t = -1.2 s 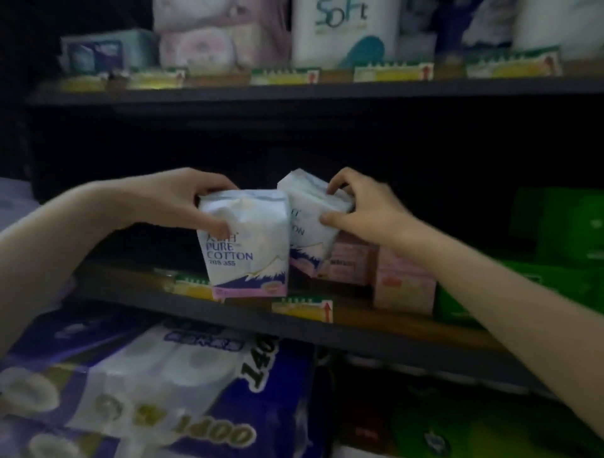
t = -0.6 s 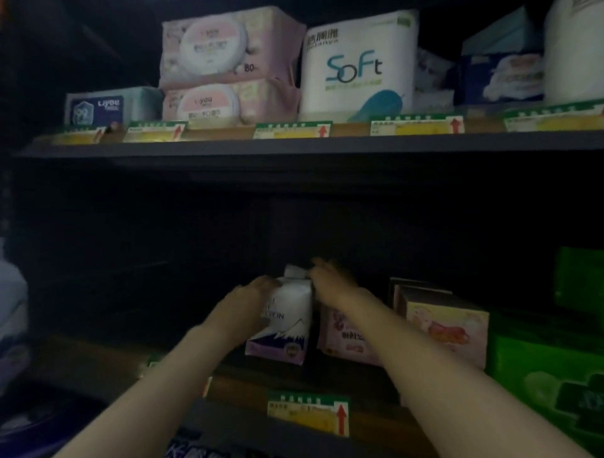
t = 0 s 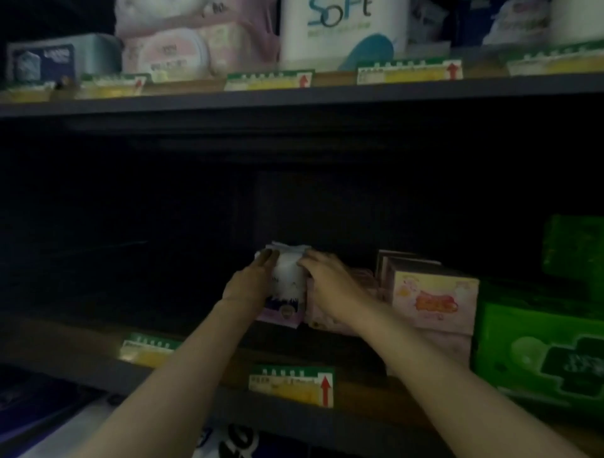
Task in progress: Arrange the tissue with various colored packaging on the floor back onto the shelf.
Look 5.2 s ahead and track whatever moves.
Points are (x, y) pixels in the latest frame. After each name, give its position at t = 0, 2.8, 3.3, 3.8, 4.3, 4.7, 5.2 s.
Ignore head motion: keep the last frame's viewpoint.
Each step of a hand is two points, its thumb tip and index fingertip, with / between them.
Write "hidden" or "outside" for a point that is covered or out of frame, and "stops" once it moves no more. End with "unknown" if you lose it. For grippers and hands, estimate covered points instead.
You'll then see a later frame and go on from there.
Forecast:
white Pure Cotton pack: (284, 286) (413, 413) hidden hidden hidden hidden hidden
white Pure Cotton pack: hidden outside (146, 270) (222, 285) (252, 289) (264, 306) (247, 312)
white Pure Cotton pack: hidden outside (257, 296) (279, 304) hidden hidden hidden
right hand: (307, 279)/(287, 250) outside (250, 279)/(248, 246) (295, 279)/(283, 251) (239, 311)/(261, 240) (249, 316)/(267, 262) (319, 441)/(318, 397)

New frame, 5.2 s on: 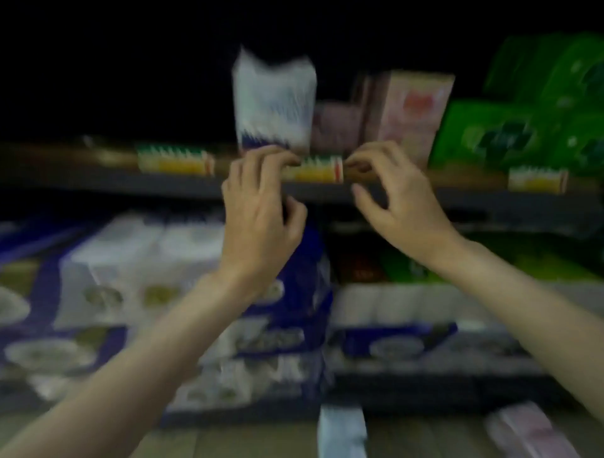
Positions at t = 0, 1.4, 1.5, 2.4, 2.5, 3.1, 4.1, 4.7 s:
white Pure Cotton pack: (342, 449) outside outside outside (337, 438) outside (195, 104) (206, 99)
white Pure Cotton pack: (342, 423) (340, 438) (342, 439) (392, 420) (394, 391) outside hidden hidden
left hand: (290, 195)/(291, 158) outside outside (329, 457)/(336, 424) (320, 426)/(338, 388) outside (189, 117)/(198, 66) (214, 115)/(221, 60)
right hand: (350, 184)/(345, 162) (347, 452)/(339, 427) (352, 453)/(341, 424) (380, 411)/(371, 373) (382, 375)/(369, 329) outside (254, 131)/(237, 42) (258, 140)/(250, 78)

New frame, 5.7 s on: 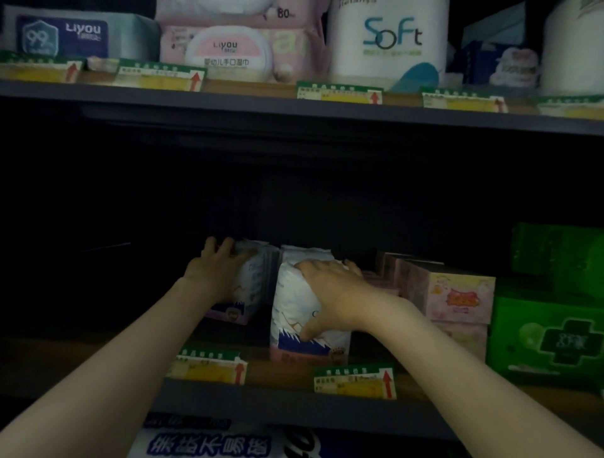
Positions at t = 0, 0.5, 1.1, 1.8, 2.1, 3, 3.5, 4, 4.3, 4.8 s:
white Pure Cotton pack: (238, 283) (236, 284) (239, 281) (244, 283) (255, 301) (255, 301) (255, 301) (255, 301) hidden hidden
white Pure Cotton pack: hidden hidden hidden hidden hidden hidden outside (170, 264) (195, 273) (230, 306)
white Pure Cotton pack with blue trim: hidden hidden hidden hidden hidden outside outside (258, 219) (257, 298) hidden
left hand: (245, 293)/(254, 242) (274, 293)/(270, 251) (268, 280)/(257, 237) (237, 275)/(230, 238) (297, 449)/(304, 408) unknown
right hand: (297, 335)/(290, 261) (296, 335)/(287, 257) (296, 334)/(288, 260) (292, 332)/(293, 258) (360, 409)/(347, 368) outside outside (245, 198)/(270, 171) (264, 257)/(250, 248) (263, 231)/(248, 233)

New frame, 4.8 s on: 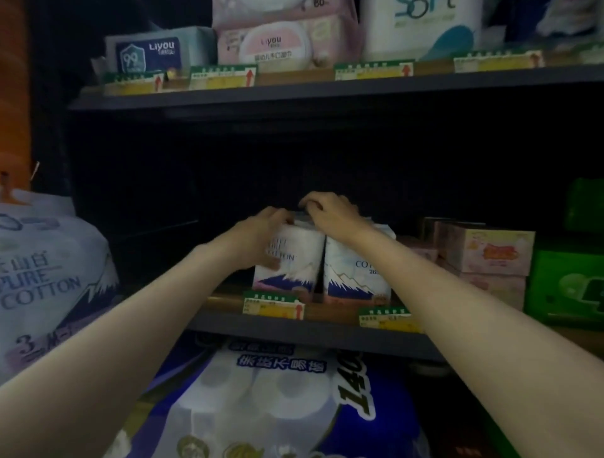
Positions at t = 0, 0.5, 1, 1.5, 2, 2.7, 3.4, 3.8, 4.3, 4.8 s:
small pink tissue pack: outside outside outside outside outside outside outside (417, 263) (157, 190) hidden
small pink tissue pack: outside outside outside outside outside outside outside (489, 333) (197, 221) (223, 257)
left hand: (280, 263)/(290, 216) (298, 250)/(291, 222) (420, 294)/(419, 274) outside outside outside outside (440, 292)/(440, 250) (163, 189)/(159, 158) (207, 249)/(212, 236)
right hand: (310, 201)/(297, 203) (333, 195)/(320, 198) (498, 297)/(469, 289) outside outside outside outside (502, 359)/(463, 279) (197, 236)/(202, 193) (215, 258)/(229, 230)

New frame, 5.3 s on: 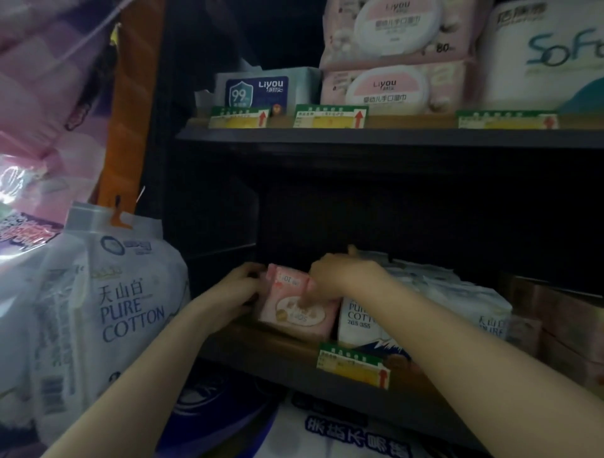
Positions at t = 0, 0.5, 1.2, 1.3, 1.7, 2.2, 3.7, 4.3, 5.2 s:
small pink tissue pack: (298, 303) (312, 311) (283, 293) (275, 291) (274, 290) (262, 287) (269, 285) stops
left hand: (270, 289)/(272, 267) (303, 305)/(321, 264) (278, 299)/(293, 260) (269, 295)/(285, 258) (263, 293)/(275, 252) (244, 298)/(248, 271) (324, 255)/(328, 235) outside unknown
right hand: (294, 302)/(314, 282) (323, 269)/(322, 260) (336, 263)/(328, 264) (332, 261)/(323, 261) (295, 278)/(291, 264) (258, 296)/(265, 263) (409, 291)/(382, 251) unknown

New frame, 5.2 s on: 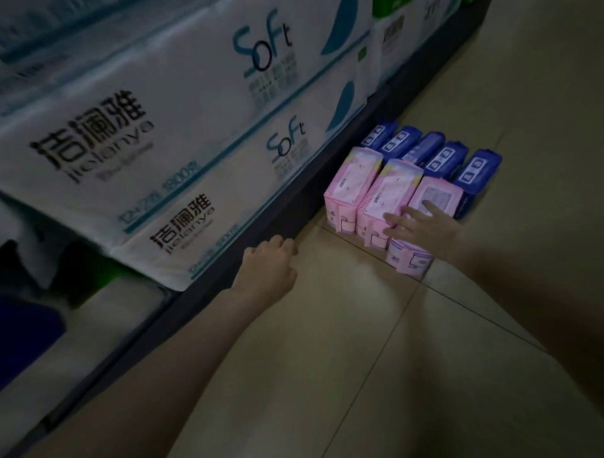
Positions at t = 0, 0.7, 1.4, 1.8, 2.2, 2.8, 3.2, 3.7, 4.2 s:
large pink cartoon-print pack: (424, 228) (291, 331) (244, 366) (232, 394) hidden hidden hidden hidden hidden
large pink cartoon-print pack: (389, 202) (387, 203) (393, 228) (289, 294) outside hidden hidden hidden hidden
left hand: (289, 259)/(295, 243) (317, 365)/(330, 289) (249, 389)/(261, 320) (216, 423)/(232, 337) unknown
right hand: (403, 261)/(382, 237) (384, 218)/(349, 195) (376, 254)/(349, 205) (257, 310)/(233, 249) unknown

